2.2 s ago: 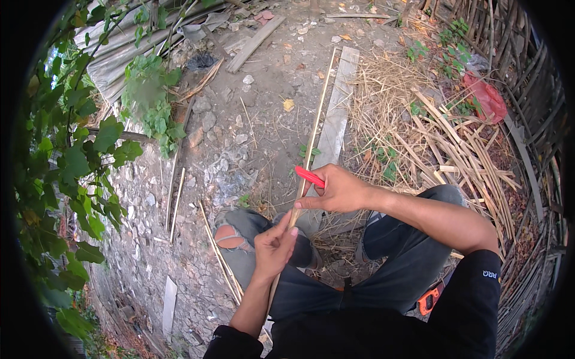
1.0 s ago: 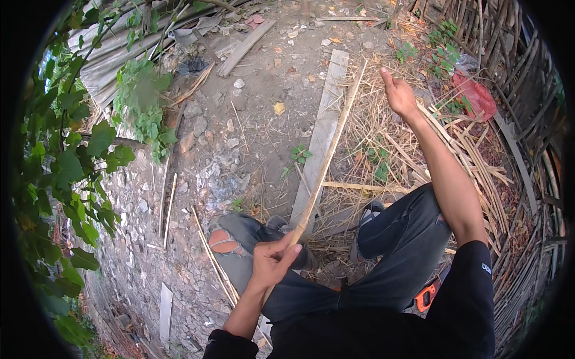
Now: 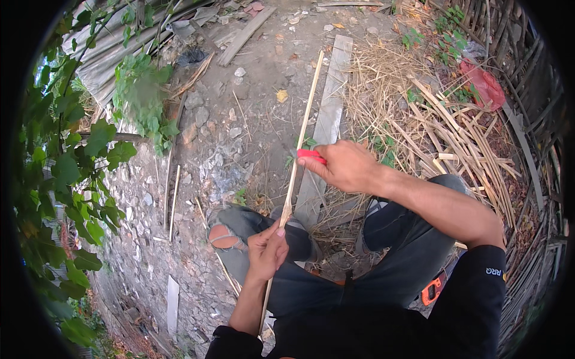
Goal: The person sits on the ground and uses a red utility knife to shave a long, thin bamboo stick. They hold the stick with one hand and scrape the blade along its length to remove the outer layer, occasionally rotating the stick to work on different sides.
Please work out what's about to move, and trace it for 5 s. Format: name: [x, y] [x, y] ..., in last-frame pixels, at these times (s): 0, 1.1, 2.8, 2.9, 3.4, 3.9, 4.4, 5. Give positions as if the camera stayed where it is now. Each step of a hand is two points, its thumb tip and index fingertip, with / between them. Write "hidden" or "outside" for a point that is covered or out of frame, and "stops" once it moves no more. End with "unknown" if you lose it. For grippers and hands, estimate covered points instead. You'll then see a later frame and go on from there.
long thin bamboo strip: [287, 210] [281, 210] [281, 207] [281, 207] [302, 221] [290, 206] [298, 216] [311, 211]
red utility knife: [314, 157] [303, 198] [303, 192] [304, 188] [421, 62] [315, 195] [350, 106] [373, 76]
left hand: [280, 230]/[289, 216] [275, 225]/[292, 218] [276, 224]/[280, 202] [276, 224]/[279, 202] [292, 245]/[293, 221] [289, 231]/[284, 207] [294, 240]/[294, 217] [302, 245]/[303, 222]
right hand: [303, 163]/[328, 165] [298, 208]/[324, 198] [298, 202]/[324, 197] [299, 197]/[324, 192] [401, 46]/[407, 77] [308, 200]/[334, 196] [342, 103]/[363, 117] [355, 73]/[353, 87]

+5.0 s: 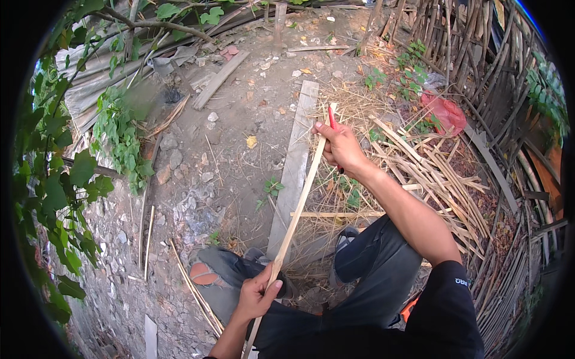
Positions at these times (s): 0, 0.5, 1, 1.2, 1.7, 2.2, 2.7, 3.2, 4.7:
long thin bamboo strip: [282, 250] [266, 230] [265, 222] [241, 206] [119, 64] [252, 224] [283, 236] [267, 209] [260, 231]
red utility knife: [333, 126] [285, 181] [297, 176] [290, 183] [309, 187] [328, 150] [324, 148] [290, 198] [281, 227]
left hand: [276, 281]/[275, 260] [263, 246]/[272, 235] [268, 236]/[265, 218] [239, 220]/[240, 203] [136, 78]/[149, 51] [272, 218]/[259, 199] [284, 259]/[281, 235] [264, 231]/[267, 212] [260, 246]/[258, 225]
right hand: [317, 124]/[315, 136] [270, 193]/[281, 193] [281, 187]/[291, 185] [273, 192]/[284, 192] [289, 189]/[280, 199] [306, 144]/[307, 159] [299, 148]/[296, 163] [281, 203]/[297, 201] [271, 235]/[291, 227]

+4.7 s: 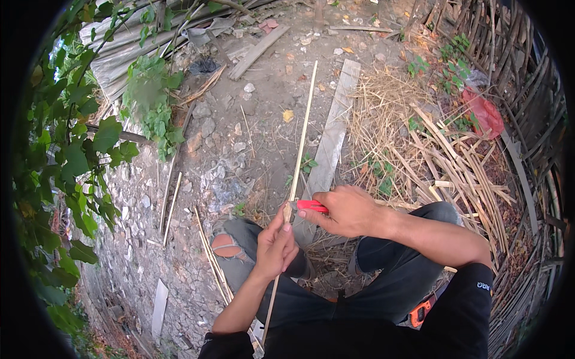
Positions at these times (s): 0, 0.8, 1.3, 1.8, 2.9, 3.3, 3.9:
long thin bamboo strip: [289, 208] [289, 224] [299, 264] [296, 237] [295, 212] [308, 235] [290, 219]
red utility knife: [313, 206] [308, 218] [392, 107] [339, 146] [333, 148] [425, 91] [310, 210]
left hand: [287, 224]/[288, 201] [282, 237]/[294, 219] [290, 276]/[302, 257] [296, 252]/[292, 228] [292, 224]/[294, 201] [300, 247]/[304, 218] [296, 228]/[291, 204]
right hand: [301, 214]/[322, 208] [303, 217]/[327, 212] [382, 95]/[387, 122] [322, 149]/[333, 157] [323, 148]/[345, 159] [415, 79]/[417, 105] [302, 216]/[322, 212]

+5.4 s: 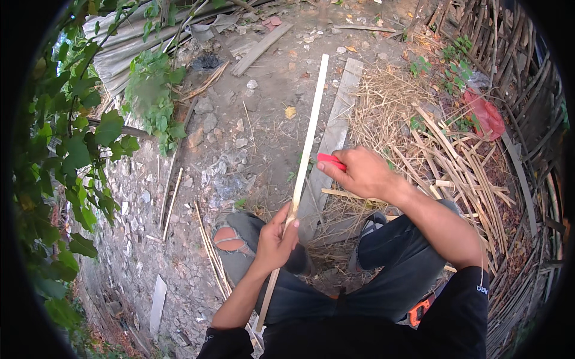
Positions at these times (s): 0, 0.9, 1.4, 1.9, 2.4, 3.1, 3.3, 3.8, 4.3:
long thin bamboo strip: [293, 212] [308, 222] [306, 230] [288, 225] [289, 225] [284, 222] [285, 224] [289, 224] [290, 223]
red utility knife: [332, 162] [421, 102] [374, 110] [317, 172] [339, 127] [301, 221] [312, 180] [351, 134] [311, 180]
left hand: [297, 224]/[293, 201] [303, 244]/[303, 217] [303, 249]/[305, 221] [290, 227]/[296, 207] [295, 229]/[297, 208] [291, 224]/[293, 206] [292, 225]/[291, 206] [294, 227]/[299, 212] [296, 229]/[293, 212]
right hand: [324, 166]/[344, 172] [410, 90]/[415, 112] [359, 99]/[353, 115] [305, 181]/[323, 180] [329, 125]/[350, 140] [298, 226]/[318, 219] [306, 186]/[328, 184] [329, 138]/[352, 152] [295, 190]/[317, 194]

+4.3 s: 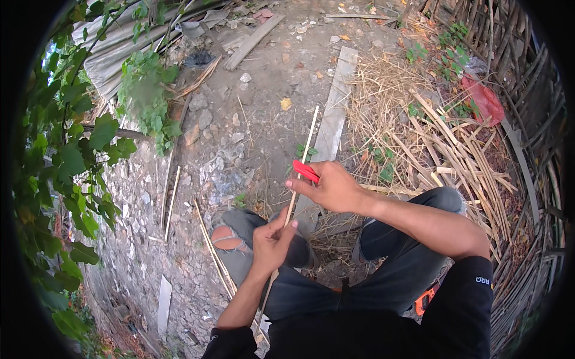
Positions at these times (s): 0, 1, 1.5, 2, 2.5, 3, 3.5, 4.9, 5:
red utility knife: [307, 172] [356, 110] [310, 199] [337, 145] [324, 144] [400, 73] [320, 154] [401, 79] [368, 97]
left hand: [294, 224]/[291, 206] [296, 227]/[291, 210] [293, 226]/[300, 215] [294, 227]/[303, 223] [289, 221]/[299, 224] [292, 230]/[302, 232] [292, 223]/[303, 225] [294, 232]/[291, 210] [297, 231]/[292, 210]
right hand: [291, 183]/[314, 187] [347, 105]/[366, 127] [305, 202]/[330, 193] [329, 152]/[349, 157] [310, 163]/[337, 163] [388, 65]/[400, 93] [294, 169]/[301, 171] [387, 71]/[389, 96] [349, 97]/[353, 117]

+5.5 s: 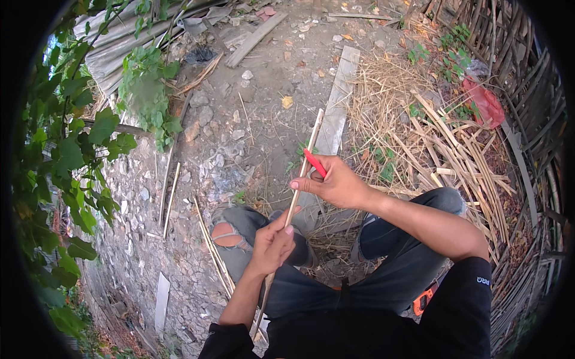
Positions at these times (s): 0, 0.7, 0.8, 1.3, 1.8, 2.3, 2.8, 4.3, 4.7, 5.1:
long thin bamboo strip: [288, 221] [300, 214] [298, 211] [283, 208] [291, 214] [286, 215] [297, 219] [287, 215] [286, 212] [290, 220]
red utility knife: [316, 164] [365, 107] [355, 113] [298, 203] [363, 116] [331, 137] [388, 86] [302, 223] [325, 150] [415, 81]
left hand: [290, 227]/[297, 206] [300, 231]/[302, 207] [297, 228]/[296, 204] [290, 216]/[287, 198] [293, 229]/[288, 207] [289, 229]/[284, 209] [296, 237]/[294, 215] [289, 227]/[285, 208] [288, 224]/[282, 205] [291, 236]/[286, 217]
right hand: [293, 182]/[303, 181] [336, 110]/[339, 126] [332, 118]/[340, 135] [295, 204]/[319, 200] [351, 119]/[368, 137] [322, 137]/[344, 150] [376, 82]/[389, 108] [298, 227]/[318, 218] [318, 152]/[341, 156] [402, 70]/[409, 97]

